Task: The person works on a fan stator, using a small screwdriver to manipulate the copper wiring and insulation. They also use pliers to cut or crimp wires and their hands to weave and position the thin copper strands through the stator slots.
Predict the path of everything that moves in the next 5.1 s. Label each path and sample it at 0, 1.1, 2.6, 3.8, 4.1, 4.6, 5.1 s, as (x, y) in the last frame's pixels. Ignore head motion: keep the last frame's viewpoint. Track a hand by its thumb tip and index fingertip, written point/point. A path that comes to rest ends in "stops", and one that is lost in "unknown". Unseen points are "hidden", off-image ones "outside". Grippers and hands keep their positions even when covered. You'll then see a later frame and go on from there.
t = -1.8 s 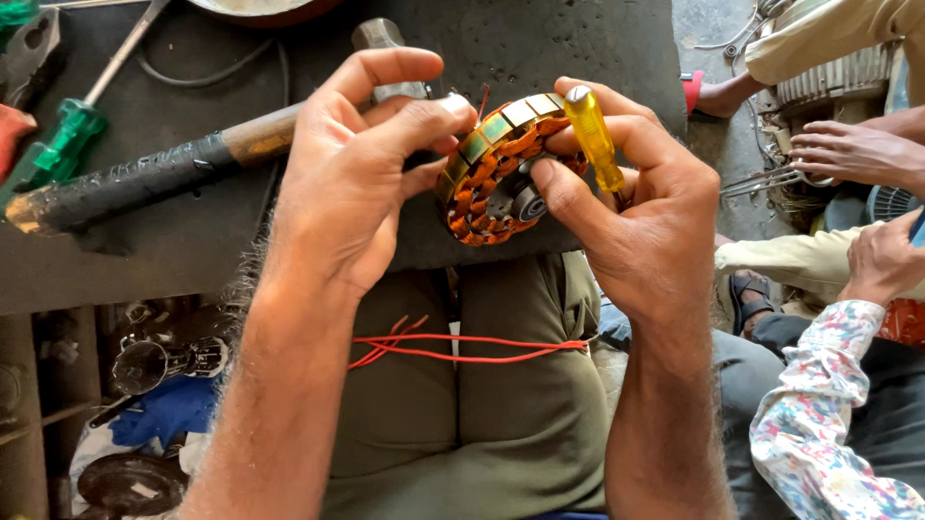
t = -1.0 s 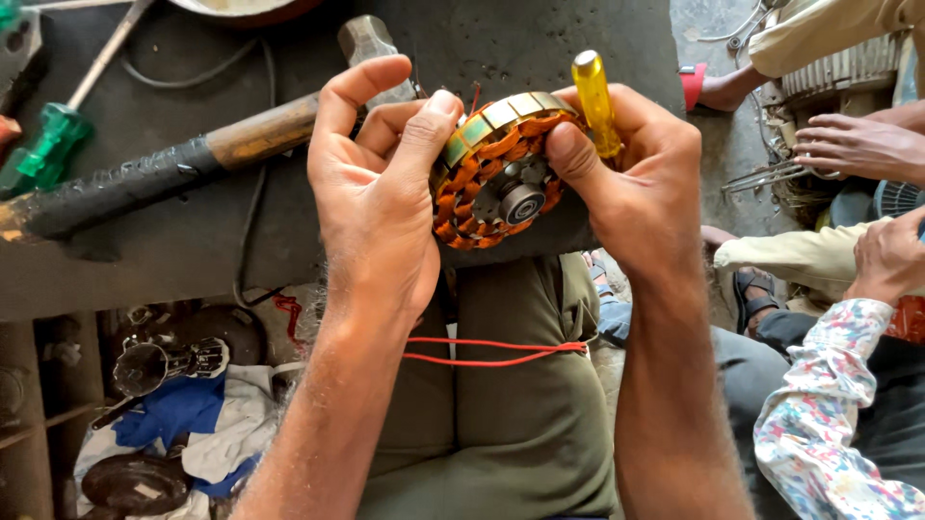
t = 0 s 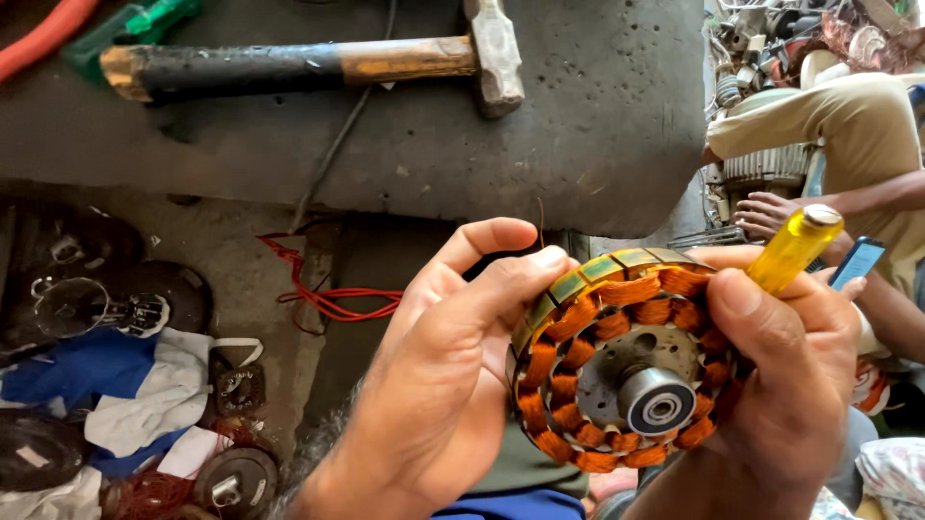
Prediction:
fan stator with copper windings: (627, 361) (611, 372) (613, 370) (622, 360) (656, 320) (636, 159) (642, 88)
small yellow screwdriver: (783, 260) (772, 258) (721, 274) (641, 234) (547, 233) (602, 152) (648, 86)
left hand: (533, 258)/(526, 230) (510, 263)/(493, 224) (572, 298)/(590, 274) (598, 280)/(620, 200) (624, 293)/(692, 197) (682, 143)/(672, 99) (640, 120)/(652, 58)
right hand: (752, 291)/(699, 261) (738, 295)/(673, 278) (714, 314)/(652, 291) (678, 253)/(611, 262) (608, 268)/(570, 267) (582, 211)/(575, 184) (676, 89)/(686, 59)

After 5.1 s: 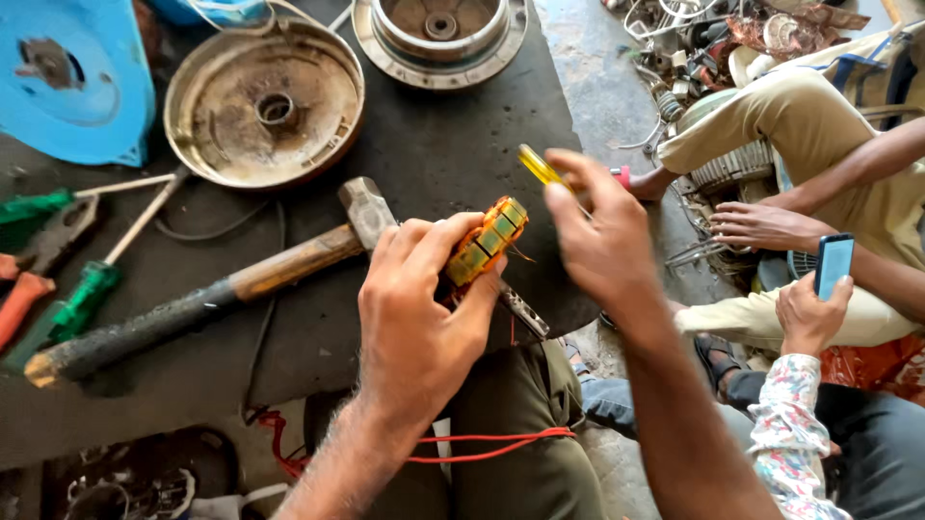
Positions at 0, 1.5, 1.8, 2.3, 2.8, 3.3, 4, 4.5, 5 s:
fan stator with copper windings: (486, 246) (456, 223) (458, 223) (464, 248) (466, 262) (475, 252) (490, 258) (483, 265) (486, 267)
small yellow screwdriver: (546, 173) (525, 167) stops
hammer with taped wooden handle: (224, 292) (224, 292) (224, 292) (224, 292) (224, 292) (224, 292) (224, 292) (224, 292) (274, 255)
left hand: (497, 270)/(482, 221) (464, 232)/(434, 203) (466, 228)/(434, 202) (475, 277)/(443, 256) (487, 306)/(465, 270) (490, 290)/(465, 256) (481, 242)/(469, 218) (367, 260)/(348, 236) (371, 236)/(348, 204)
right hand: (553, 193)/(556, 160) (501, 233)/(501, 222) (526, 223)/(545, 202) (505, 290)/(506, 271) (536, 303)/(531, 295) (543, 319)/(541, 315) (624, 276)/(587, 234) (531, 257)/(527, 233) (507, 264)/(508, 240)

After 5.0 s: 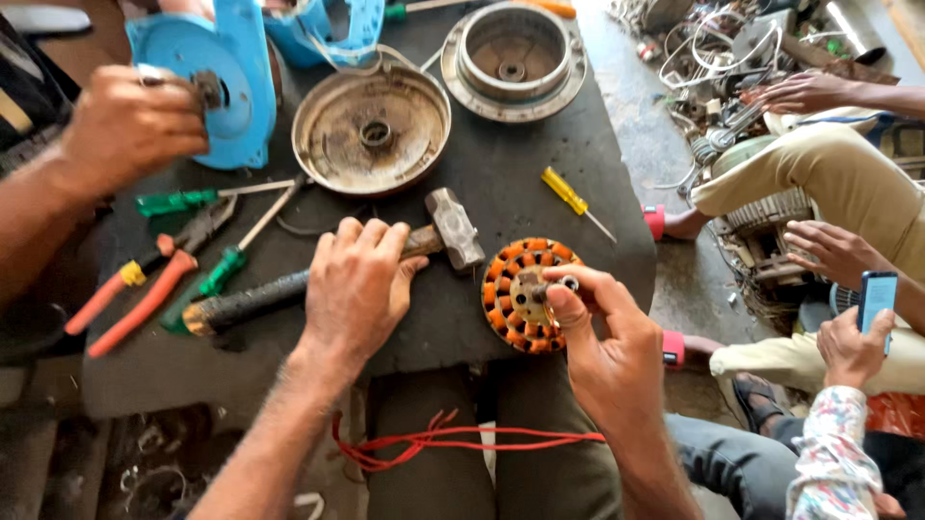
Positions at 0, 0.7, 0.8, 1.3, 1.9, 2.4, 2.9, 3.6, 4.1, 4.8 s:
fan stator with copper windings: (533, 295) (521, 295) (511, 278) (485, 253) (473, 256) (470, 251) (465, 253) stops
hammer with taped wooden handle: (332, 274) (343, 225) (321, 243) stops
left hand: (423, 262)/(405, 232) (437, 197)/(421, 177) (433, 239)/(427, 213) (475, 316)/(471, 274) (479, 303)/(474, 290) (478, 302)/(476, 285) (480, 303)/(478, 283) (477, 304)/(474, 292) (477, 309)/(460, 280) (481, 306)/(472, 284)
right hand: (555, 292)/(553, 272) (548, 260)/(541, 251) (540, 243)/(528, 234) (540, 262)/(551, 241) (505, 302)/(507, 287) (497, 300)/(502, 283) (508, 297)/(512, 287) (490, 297)/(493, 291) (498, 290)/(496, 289) (498, 288)/(496, 285)

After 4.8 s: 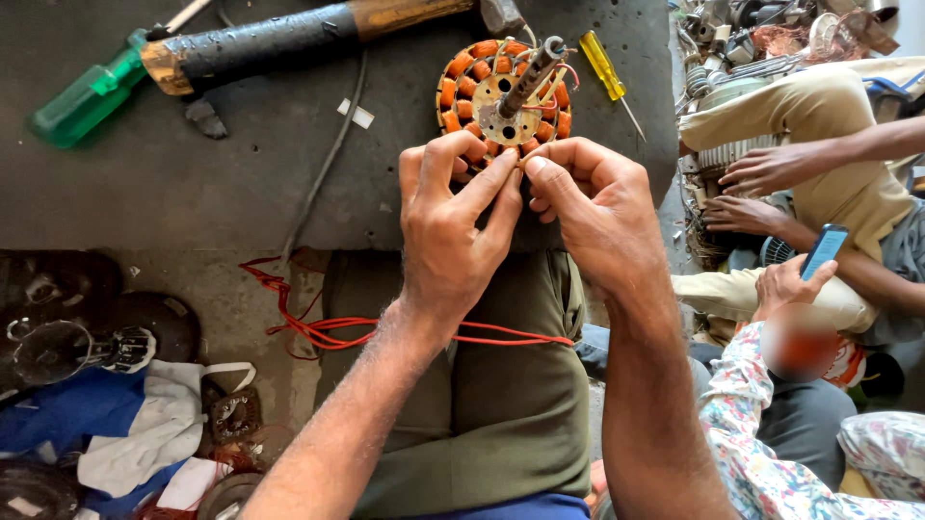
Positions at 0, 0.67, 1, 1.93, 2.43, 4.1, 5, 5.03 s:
fan stator with copper windings: (503, 105) (501, 109) (501, 115) (482, 124) (493, 240) (440, 110) (471, 83) (469, 84)
orange-handled cutting pliers: hidden hidden hidden outside outside (595, 178) (565, 269) (558, 270)
left hand: (513, 180)/(512, 148) (510, 180)/(510, 159) (514, 185)/(513, 168) (485, 201)/(486, 179) (383, 161)/(386, 142) (464, 143)/(461, 134) (503, 149)/(502, 128) (504, 149)/(502, 128)
right hand: (534, 163)/(525, 162) (549, 169)/(543, 172) (549, 203)/(561, 154) (690, 26)/(704, 2) outside (615, 223)/(598, 209) (546, 340)/(562, 284) (543, 338)/(565, 276)

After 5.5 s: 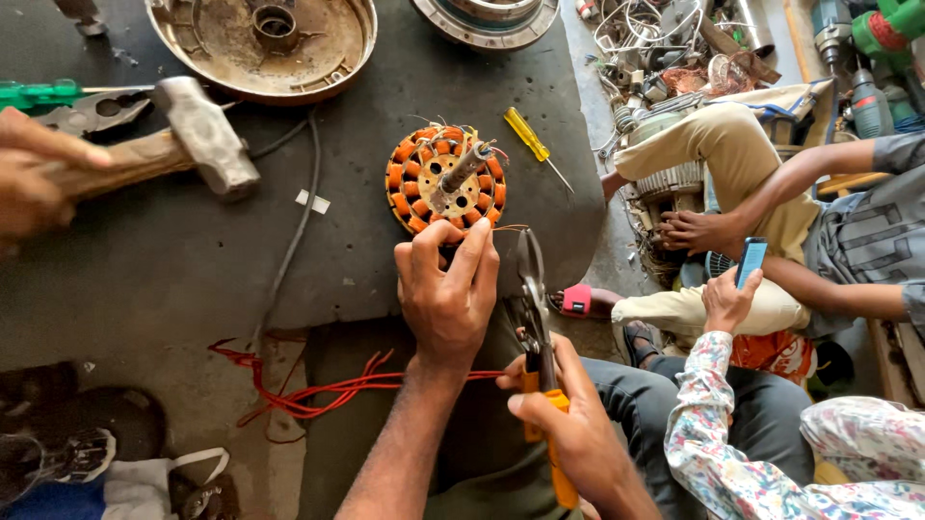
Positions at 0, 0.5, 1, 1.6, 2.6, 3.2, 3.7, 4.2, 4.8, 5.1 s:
orange-handled cutting pliers: (541, 361) (524, 357) (526, 359) (525, 352) (574, 351) (584, 362) (574, 356) (549, 378) (516, 372) (513, 362)
right hand: (519, 405)/(521, 353) (502, 397)/(516, 329) (507, 400)/(524, 325) (505, 389)/(523, 315) (563, 395)/(605, 295) (649, 344)/(600, 294) (614, 395)/(579, 322) (548, 448)/(564, 322) (488, 406)/(504, 339) (488, 395)/(500, 326)

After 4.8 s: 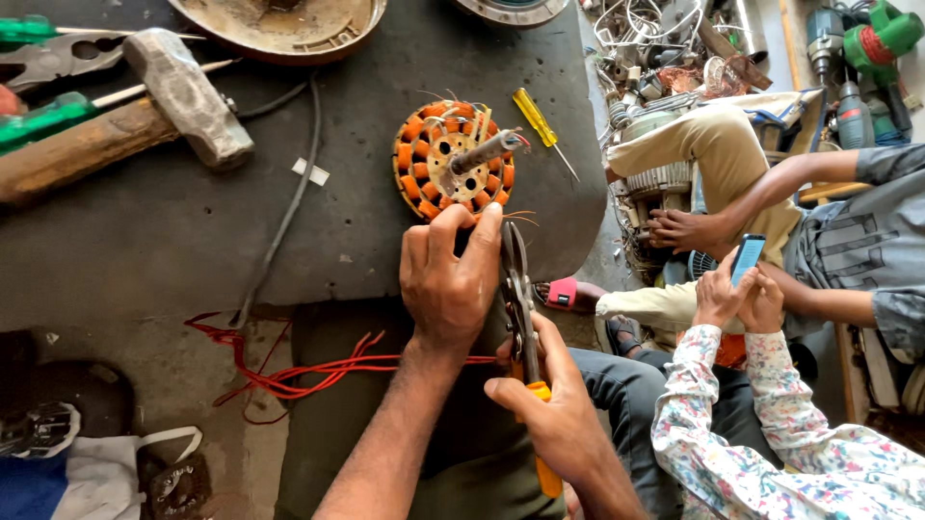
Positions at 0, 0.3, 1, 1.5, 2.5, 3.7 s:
fan stator with copper windings: (454, 160) (452, 161) (451, 158) (453, 160) (485, 159) (485, 159)
orange-handled cutting pliers: (528, 354) (526, 343) (524, 334) (550, 344) (593, 80) (622, 120)
left hand: (489, 227)/(493, 203) (491, 230)/(492, 205) (487, 228)/(490, 205) (490, 224)/(486, 199) (474, 226)/(469, 181) (481, 215)/(478, 202)
right hand: (493, 387)/(510, 321) (494, 376)/(508, 308) (500, 361)/(517, 298) (512, 357)/(534, 304) (566, 133)/(603, 29) (533, 223)/(536, 210)

